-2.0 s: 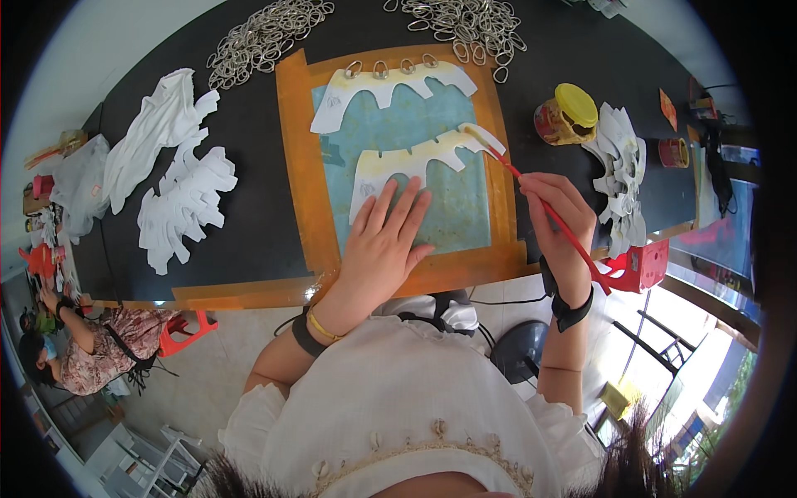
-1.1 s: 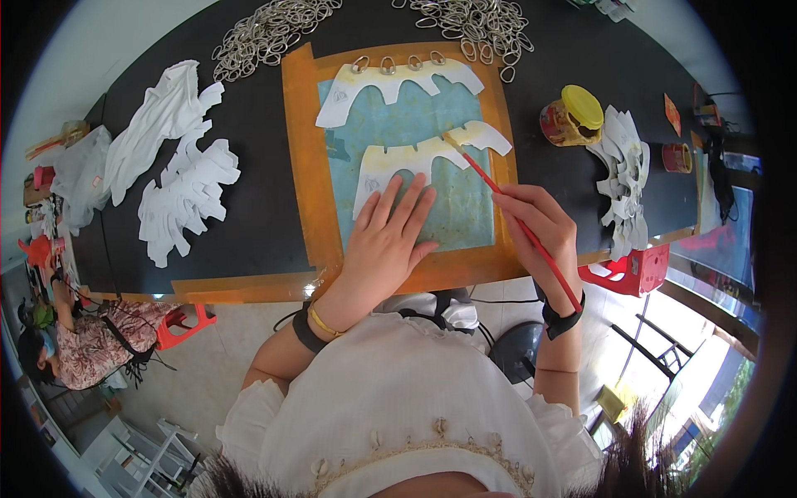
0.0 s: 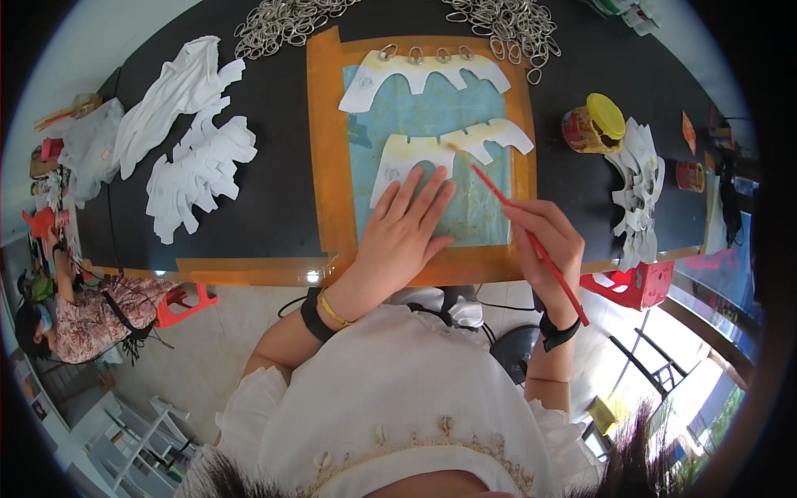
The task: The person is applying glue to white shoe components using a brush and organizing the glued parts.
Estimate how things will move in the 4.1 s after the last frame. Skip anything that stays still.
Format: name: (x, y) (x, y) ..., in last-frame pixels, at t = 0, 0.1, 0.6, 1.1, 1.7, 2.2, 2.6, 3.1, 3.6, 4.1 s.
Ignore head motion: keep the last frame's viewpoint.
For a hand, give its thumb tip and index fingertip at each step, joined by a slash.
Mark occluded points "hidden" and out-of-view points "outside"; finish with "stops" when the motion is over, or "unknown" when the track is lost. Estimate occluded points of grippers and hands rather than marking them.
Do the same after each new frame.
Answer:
red-handled glue brush: (523, 227) (523, 222) (499, 228) (632, 228) (672, 205) (661, 202) (705, 243) (491, 227) (490, 218) (498, 222)
right hand: (513, 223)/(508, 210) (519, 221)/(513, 207) (491, 225)/(483, 211) (660, 253)/(641, 235) (677, 192)/(662, 187) (675, 223)/(664, 210) (698, 293)/(704, 264) (486, 226)/(479, 211) (490, 221)/(479, 208) (496, 225)/(486, 210)

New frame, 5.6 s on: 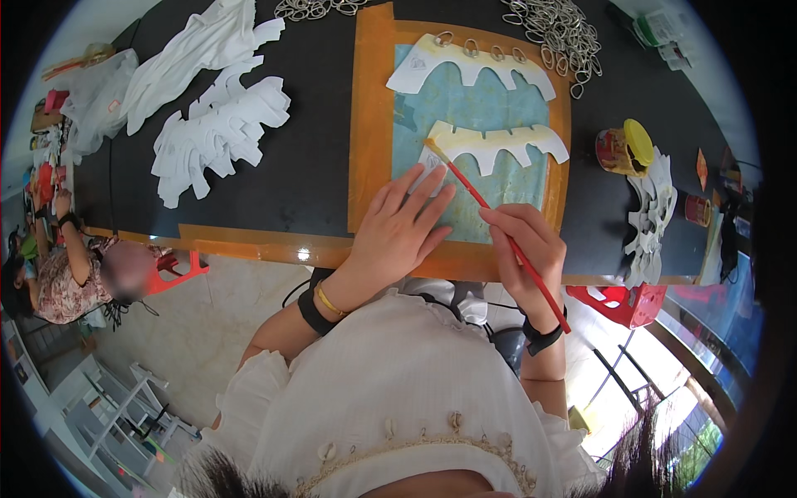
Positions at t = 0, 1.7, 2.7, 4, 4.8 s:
red-handled glue brush: (502, 227) (576, 121) (654, 167) (571, 131) (553, 139)
white notched shoe component: (487, 143) (483, 145) (474, 113) stops
oval metal ring: hidden hidden hidden (464, 59) (447, 94)
right hand: (500, 230)/(491, 215) (562, 147)/(564, 132) (626, 201)/(631, 153) (502, 120)/(489, 115) (479, 127)/(475, 118)

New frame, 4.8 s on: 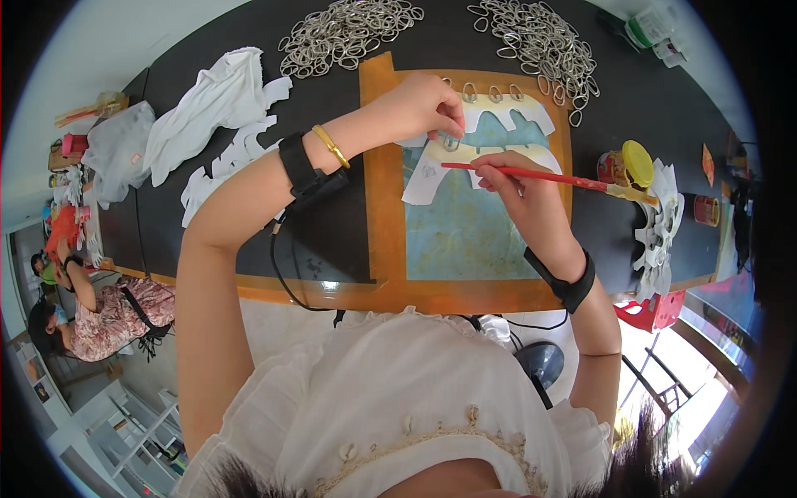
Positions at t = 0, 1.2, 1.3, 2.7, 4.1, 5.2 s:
red-handled glue brush: (552, 177) (549, 187) (549, 187) (578, 185) stops
left hand: (460, 133)/(458, 130) (444, 145)/(453, 130) (443, 144)/(453, 129) (471, 121)/(470, 112) (520, 109)/(519, 94) (532, 106)/(533, 95)
right hand: (482, 173)/(478, 164) (480, 177)/(476, 169) (480, 177)/(476, 169) (517, 176)/(511, 172) stops

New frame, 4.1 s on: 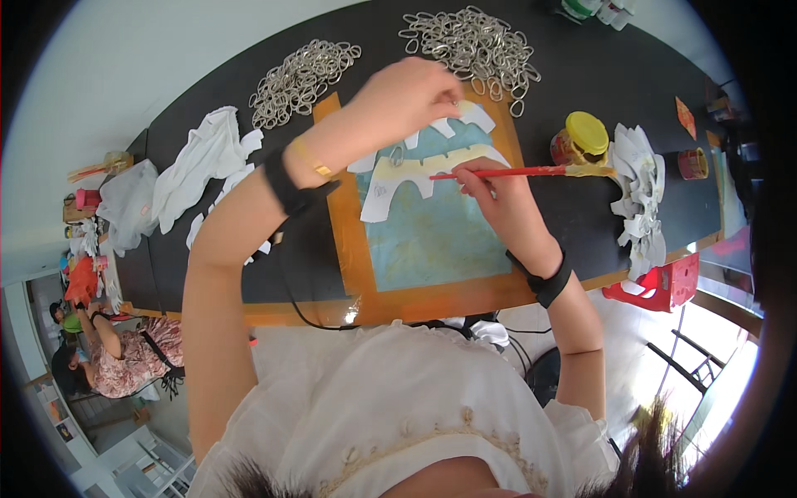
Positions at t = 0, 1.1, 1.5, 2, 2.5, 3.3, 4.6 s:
red-handled glue brush: (526, 172) (527, 176) (531, 174) (531, 172) (531, 172) (531, 171) (551, 179)
oval metal ring: hidden (477, 114) (423, 147) (420, 158) stops
left hand: (454, 115)/(453, 102) (469, 109)/(470, 99) (424, 142)/(426, 134) (425, 149)/(421, 146) (416, 162)/(422, 144) (422, 166)/(419, 149) (343, 77)/(342, 70)
right hand: (461, 176)/(458, 172) (464, 177)/(462, 173) (464, 177)/(462, 172) (467, 176)/(463, 171) (466, 177)/(462, 172) (467, 177)/(464, 172) (491, 177)/(487, 172)

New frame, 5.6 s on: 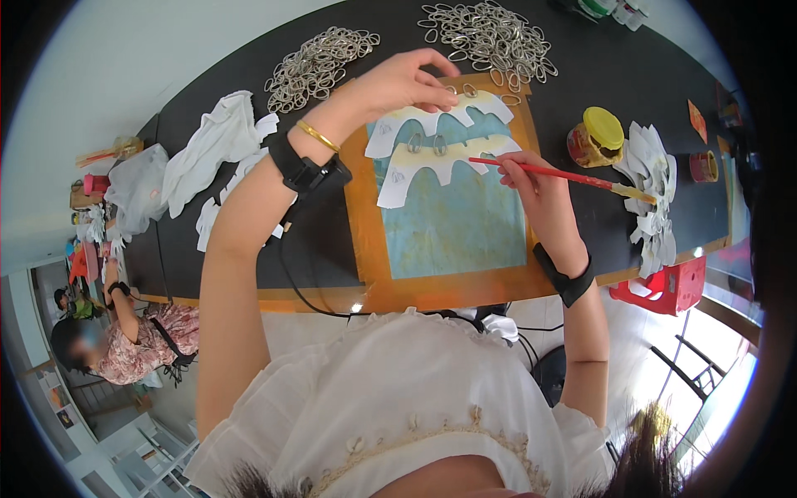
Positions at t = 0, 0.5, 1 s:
oval metal ring: (451, 92) (468, 135) (464, 144)
left hand: (457, 98)/(452, 93) (471, 132)/(464, 129) (466, 136)/(461, 135)

